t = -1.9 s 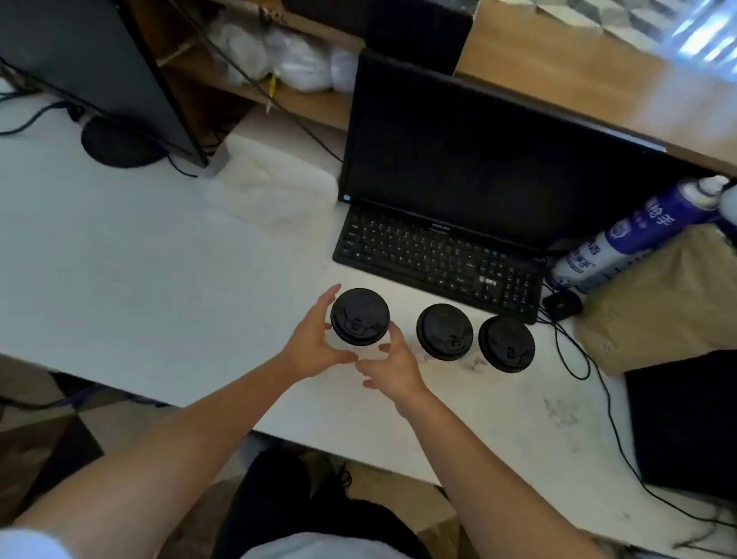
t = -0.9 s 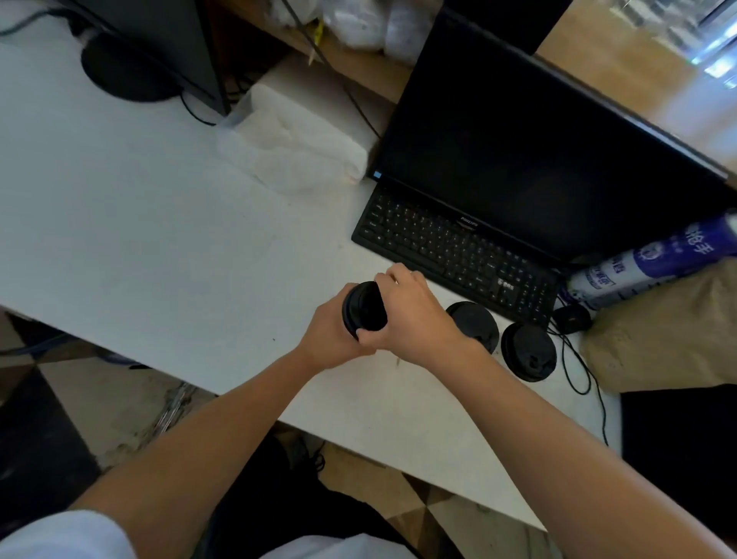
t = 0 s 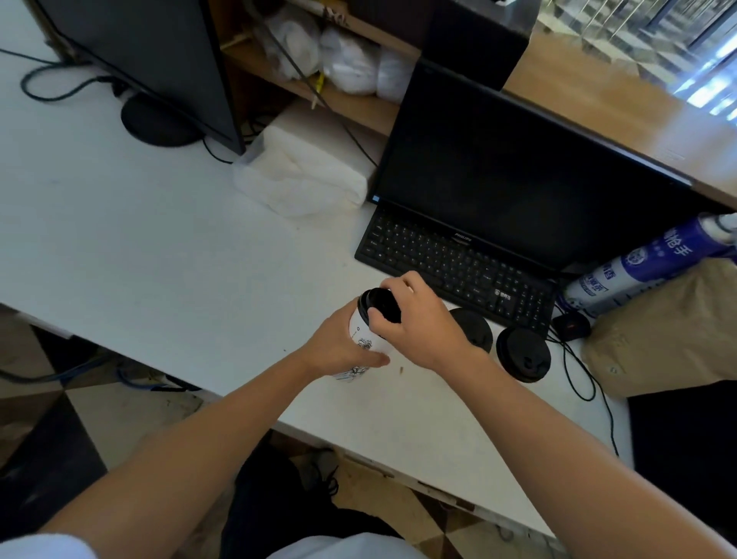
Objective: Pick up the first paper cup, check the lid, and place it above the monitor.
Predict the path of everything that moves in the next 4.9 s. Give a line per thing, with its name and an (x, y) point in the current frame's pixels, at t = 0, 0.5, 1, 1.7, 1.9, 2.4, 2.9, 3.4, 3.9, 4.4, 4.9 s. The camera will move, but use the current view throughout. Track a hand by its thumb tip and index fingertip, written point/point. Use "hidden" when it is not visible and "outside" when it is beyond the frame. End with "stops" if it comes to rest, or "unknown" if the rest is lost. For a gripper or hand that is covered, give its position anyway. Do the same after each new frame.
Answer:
left hand: (390, 361)/(387, 312) (381, 362)/(377, 305) (351, 305)/(365, 304) (352, 304)/(360, 289) (352, 295)/(359, 297) (347, 297)/(352, 306) (333, 327)/(350, 295) (335, 302)/(337, 315) (343, 320)/(354, 297) (344, 312)/(346, 317) (340, 312)/(354, 311)
right hand: (371, 308)/(381, 292) (384, 298)/(385, 288) (408, 313)/(396, 304) (411, 314)/(393, 312) (405, 320)/(390, 313) (407, 315)/(390, 316) (393, 320)/(379, 314) (394, 313)/(375, 319) (396, 325)/(380, 317) (405, 322)/(386, 322) (401, 333)/(387, 328)

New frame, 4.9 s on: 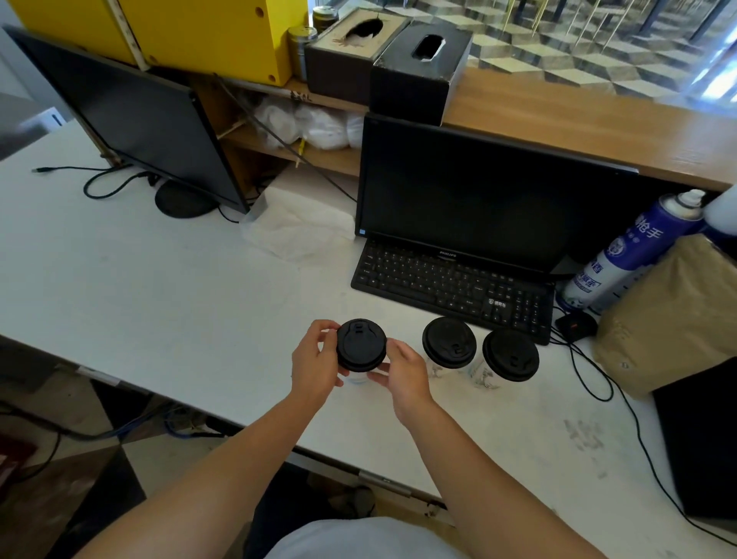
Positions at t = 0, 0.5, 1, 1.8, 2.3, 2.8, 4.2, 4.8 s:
white paper cup with black lid: (360, 350) (360, 356) (359, 365) (393, 267) (400, 267) (362, 316) (411, 208) (531, 63)
left hand: (327, 332)/(340, 330) (329, 333)/(343, 340) (329, 351)/(335, 351) (332, 420)/(285, 368) (331, 420)/(282, 368) (323, 390)/(287, 356) (399, 232)/(398, 185) (526, 84)/(526, 42)
right hand: (388, 346)/(375, 343) (389, 336)/(370, 341) (339, 373)/(357, 339) (390, 299)/(362, 270) (387, 298)/(355, 263) (363, 352)/(355, 291) (419, 224)/(430, 191) (549, 75)/(568, 44)

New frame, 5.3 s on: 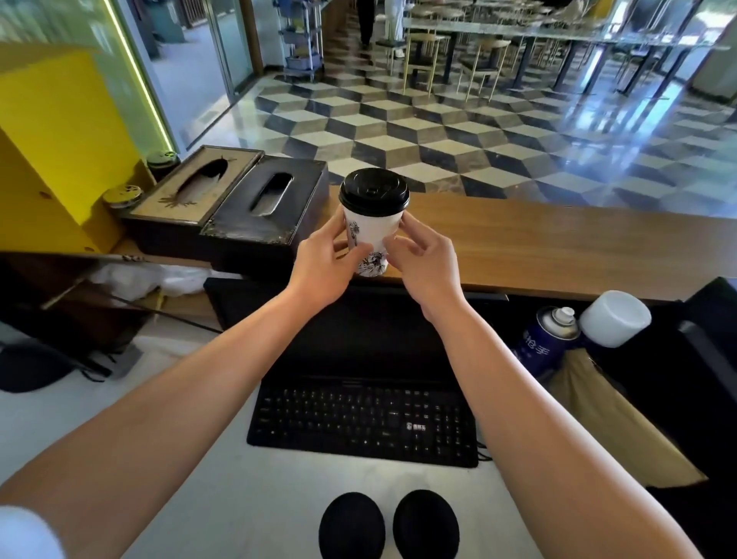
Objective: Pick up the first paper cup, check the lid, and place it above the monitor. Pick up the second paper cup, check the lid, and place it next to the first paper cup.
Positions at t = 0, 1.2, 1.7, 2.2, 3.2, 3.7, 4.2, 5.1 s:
white paper cup with black lid: (351, 528) (351, 528) (344, 521) (271, 555) (223, 555) (228, 555) (245, 543) (254, 546)
left hand: (370, 246)/(360, 202) (312, 483)/(328, 450) outside/(335, 505) outside outside outside outside/(231, 519) (215, 523)/(246, 519)
right hand: (385, 239)/(391, 204) (353, 508)/(352, 453) outside/(340, 487) (287, 524)/(299, 494) (194, 550)/(241, 527) (200, 554)/(243, 519) outside/(240, 532) (273, 553)/(269, 534)

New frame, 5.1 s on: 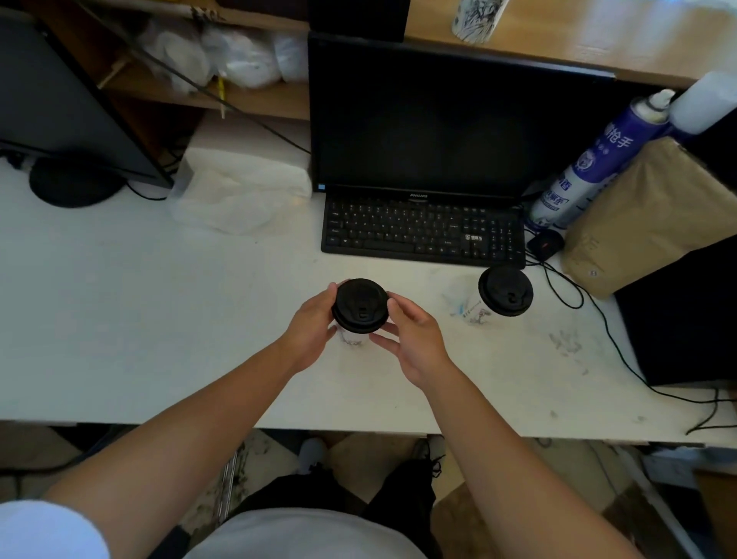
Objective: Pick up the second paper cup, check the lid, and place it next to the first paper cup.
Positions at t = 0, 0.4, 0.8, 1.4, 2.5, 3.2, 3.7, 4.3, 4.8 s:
white paper cup with black lid: (359, 311) (359, 316) (361, 312) (361, 309) (353, 297) (375, 282) (396, 280) (471, 167) (425, 197)
left hand: (334, 285)/(359, 284) (333, 290)/(352, 293) (330, 294)/(347, 286) (327, 290)/(336, 293) (324, 273)/(341, 276) (366, 276)/(356, 256) (396, 291)/(373, 243) (334, 363)/(307, 308) (332, 364)/(288, 314)
right hand: (388, 304)/(379, 295) (389, 302)/(372, 303) (389, 308)/(377, 306) (391, 303)/(375, 302) (374, 281)/(367, 276) (375, 282)/(399, 255) (372, 279)/(395, 247) (461, 208)/(422, 148) (433, 230)/(389, 199)

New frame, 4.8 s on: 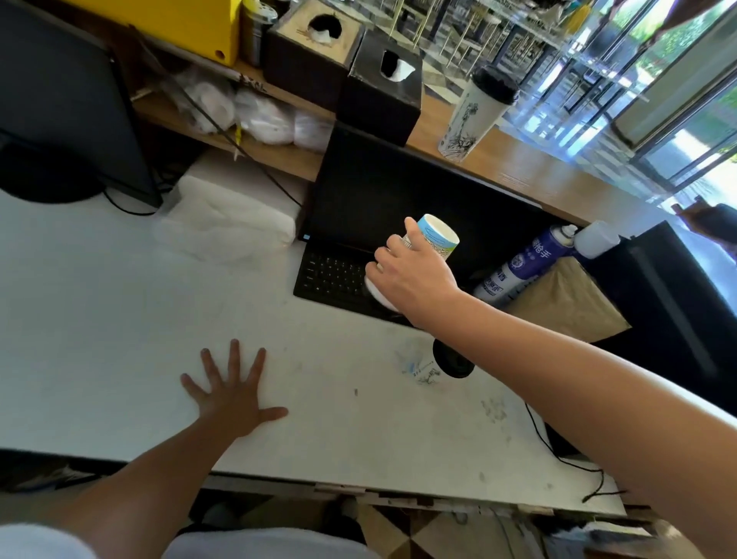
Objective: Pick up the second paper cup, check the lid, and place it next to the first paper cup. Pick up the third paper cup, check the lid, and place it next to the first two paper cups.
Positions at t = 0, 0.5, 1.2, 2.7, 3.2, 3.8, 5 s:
white paper cup with black lid: (411, 264) (412, 264) (425, 295) (595, 132) (566, 141) (561, 140) (576, 180)
left hand: (289, 406)/(253, 349) (289, 404)/(253, 347) (371, 343)/(382, 298) (526, 171)/(533, 117) (505, 174)/(511, 125) (501, 174)/(505, 129) (420, 346)/(425, 311)
right hand: (411, 292)/(378, 260) (406, 298)/(374, 257) (412, 316)/(405, 272) (559, 147)/(580, 119) (542, 157)/(546, 131) (539, 160)/(541, 136) (478, 367)/(472, 341)

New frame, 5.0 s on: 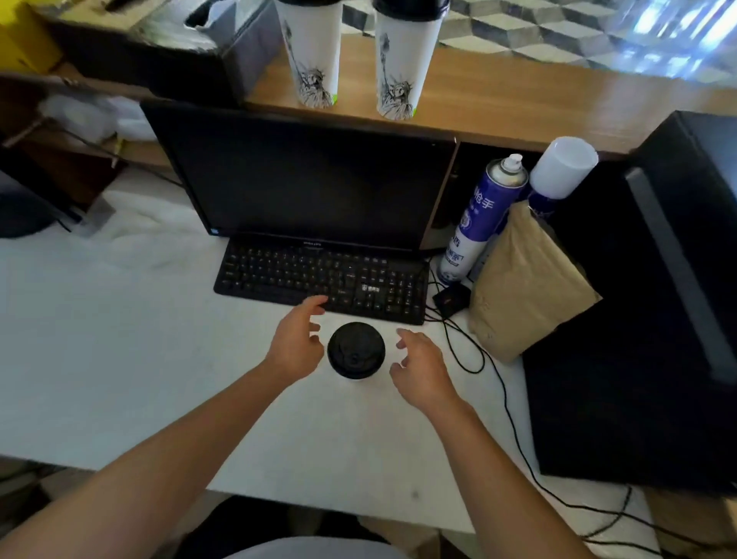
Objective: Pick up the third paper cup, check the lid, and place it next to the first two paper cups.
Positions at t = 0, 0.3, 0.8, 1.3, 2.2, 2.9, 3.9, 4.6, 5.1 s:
white paper cup with black lid: (356, 352) (357, 353) (325, 359) (314, 366) (316, 372) (319, 385) (316, 388) (316, 386) (315, 382)
left hand: (311, 342)/(322, 300) (337, 378)/(333, 338) (324, 408)/(319, 345) (313, 418)/(310, 368) (312, 414)/(315, 348) (290, 372)/(312, 363) (284, 368)/(292, 377) (283, 367)/(294, 375) (274, 371)/(296, 363)
right hand: (395, 364)/(397, 330) (369, 387)/(380, 335) (344, 360)/(351, 327) (317, 343)/(323, 330) (350, 357)/(338, 345) (350, 364)/(331, 362) (347, 367)/(330, 370) (347, 372)/(336, 374) (350, 372)/(336, 369)

